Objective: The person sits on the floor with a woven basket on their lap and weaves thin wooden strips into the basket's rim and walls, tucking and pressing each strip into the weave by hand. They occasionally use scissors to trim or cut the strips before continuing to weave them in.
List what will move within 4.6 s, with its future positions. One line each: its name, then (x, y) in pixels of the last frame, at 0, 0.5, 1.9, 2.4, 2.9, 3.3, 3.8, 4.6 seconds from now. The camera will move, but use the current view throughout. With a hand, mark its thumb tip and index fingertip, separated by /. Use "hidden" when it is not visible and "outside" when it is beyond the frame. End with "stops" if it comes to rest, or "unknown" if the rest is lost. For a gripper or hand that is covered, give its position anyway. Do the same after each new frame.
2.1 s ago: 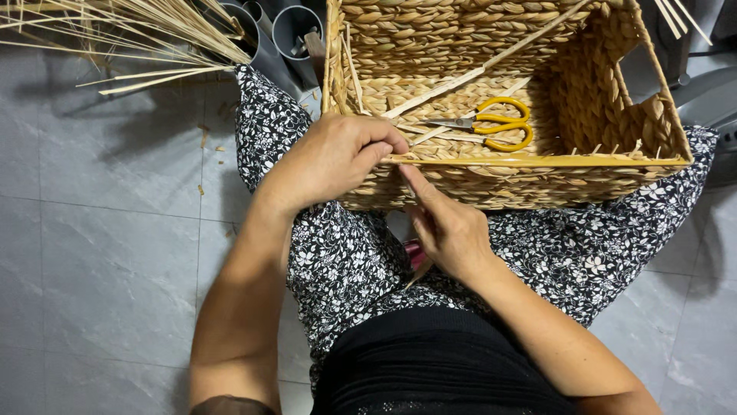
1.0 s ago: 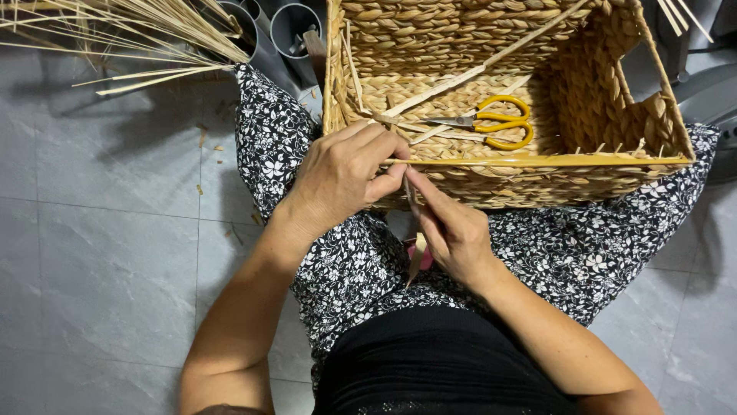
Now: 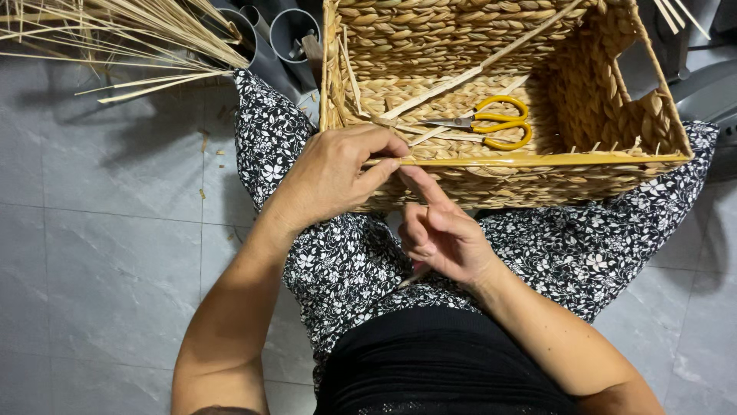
flat tan weaving strip: (415, 274) (413, 225) (444, 40) (460, 30) (427, 40) (426, 43) (418, 44) (411, 73)
right hand: (433, 213)/(404, 169) (404, 200)/(420, 190) unknown

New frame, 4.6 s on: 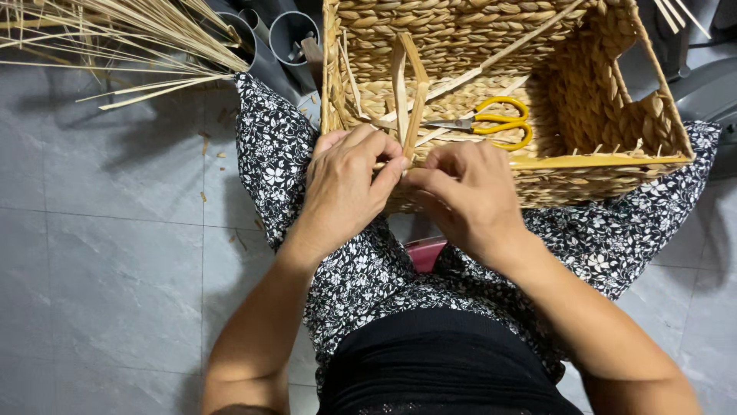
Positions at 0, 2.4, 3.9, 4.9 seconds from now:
flat tan weaving strip: (412, 75) (483, 54) (435, 203) (481, 289)
left hand: (405, 160)/(394, 157) (423, 167)/(408, 161) (403, 157)/(395, 159) (407, 167)/(415, 158)
right hand: (422, 192)/(419, 178) outside (459, 254)/(465, 251) (500, 303)/(476, 294)

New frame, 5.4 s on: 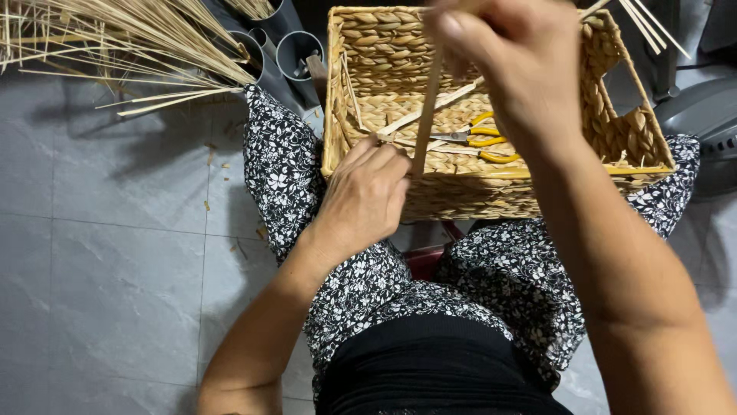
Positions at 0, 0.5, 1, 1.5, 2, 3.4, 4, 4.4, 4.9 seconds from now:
flat tan weaving strip: (433, 81) (463, 58) (465, 64) (442, 77) (421, 109) (567, 236) (392, 76) (451, 71) (474, 74)
left hand: (404, 179)/(407, 172) (419, 168)/(408, 165) (418, 181)/(407, 174) (413, 184)/(400, 161) (411, 176)/(402, 167) (410, 178)/(413, 167) (421, 169)/(417, 166) (426, 182)/(414, 168) (431, 182)/(424, 170)
right hand: (457, 21)/(442, 40) outside/(497, 10) (488, 26)/(470, 52) (449, 34)/(438, 67) (427, 101)/(429, 113) (533, 235)/(514, 233) (402, 82)/(396, 73) unknown

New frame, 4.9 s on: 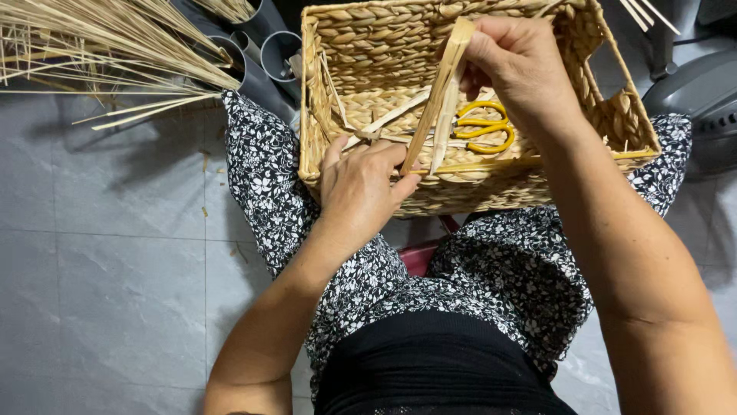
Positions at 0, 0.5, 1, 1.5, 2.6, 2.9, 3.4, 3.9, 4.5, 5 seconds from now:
rectangular woven basket: (466, 104) (468, 104) (466, 104) (463, 104) (466, 101) (466, 101) (465, 107) (466, 103) (477, 98) (468, 83)
flat tan weaving strip: (454, 63) (434, 75) (415, 101) (467, 264) (470, 306) (440, 68) (469, 58) (439, 75) (441, 111) (448, 139)
left hand: (418, 177)/(411, 164) (412, 182)/(400, 166) (401, 160)/(394, 165) (405, 158)/(395, 160) (405, 171)/(417, 162) (408, 178)/(404, 167) (422, 179)/(410, 169) (419, 181)/(403, 155) (428, 156)/(424, 152) (441, 112)/(430, 121)
right hand: (467, 27)/(457, 57) (441, 45)/(430, 72) (453, 138)/(455, 110) (522, 323)/(523, 334) (439, 281)/(426, 262) (449, 57)/(443, 55) (492, 25)/(487, 15) (445, 45)/(436, 77) (465, 118)/(474, 98) (447, 150)/(438, 142)

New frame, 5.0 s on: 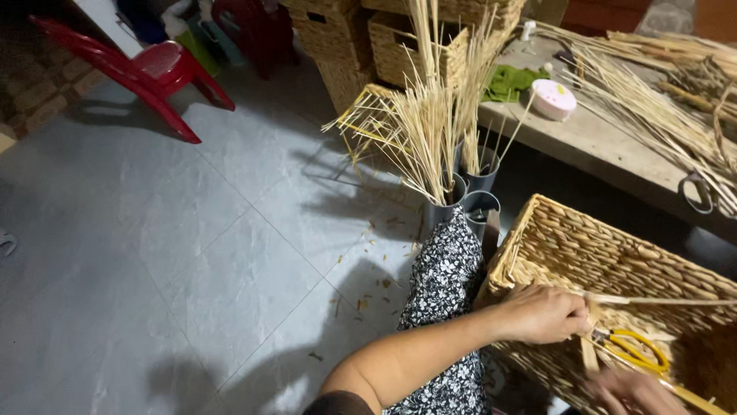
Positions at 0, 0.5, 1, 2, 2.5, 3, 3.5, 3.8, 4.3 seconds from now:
rectangular woven basket: (633, 323) (640, 316) (641, 321) (657, 347) (629, 333) stops
flat tan weaving strip: (590, 355) (563, 377) (609, 366) (649, 240) (641, 309) (607, 321) (595, 329) (596, 325) outside
left hand: (593, 328)/(576, 329) (599, 330)/(579, 328) (595, 335)/(595, 327) (588, 336)/(575, 343) (571, 366)/(560, 349) (567, 372)/(554, 355) (566, 349)/(545, 344) (561, 339)/(545, 339) (569, 340)/(550, 340)
right hand: (586, 363)/(583, 349) (575, 341)/(574, 331) (613, 352)/(618, 344) (648, 265)/(638, 248) (674, 301)/(656, 302) (631, 309)/(617, 315) (628, 374)/(641, 351) (568, 385)/(578, 372) outside

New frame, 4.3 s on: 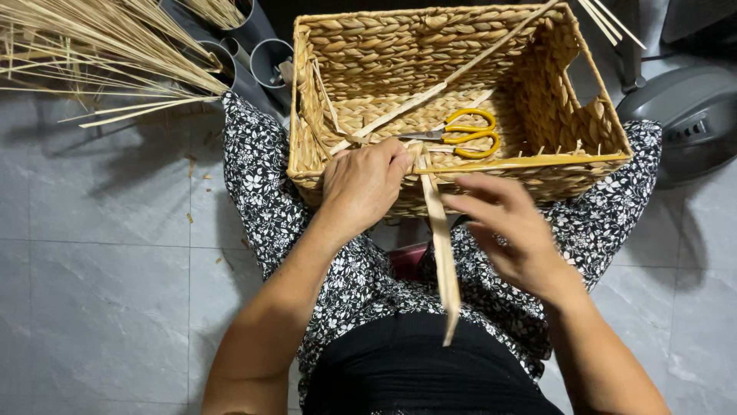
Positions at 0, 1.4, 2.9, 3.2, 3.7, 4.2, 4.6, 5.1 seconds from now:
rectangular woven basket: (448, 110) (448, 111) (455, 105) (455, 107) (439, 90) (455, 104) (446, 110) (449, 111)
flat tan weaving strip: (442, 248) (384, 267) (472, 211) (456, 18) (459, 64) (463, 94) (434, 118) (424, 155)
left hand: (409, 153)/(397, 161) (416, 178)/(418, 167) (418, 174)/(417, 168) (429, 139)/(427, 143) (438, 139)/(430, 141) (430, 173)/(425, 159) (420, 183)/(403, 163) (418, 176)/(400, 170)
right hand: (472, 230)/(454, 207) (460, 212)/(443, 189) (449, 192)/(444, 184) (444, 27)/outside (462, 21)/(452, 32) (476, 69)/(467, 72) (444, 92)/(438, 103) (429, 129)/(422, 128)

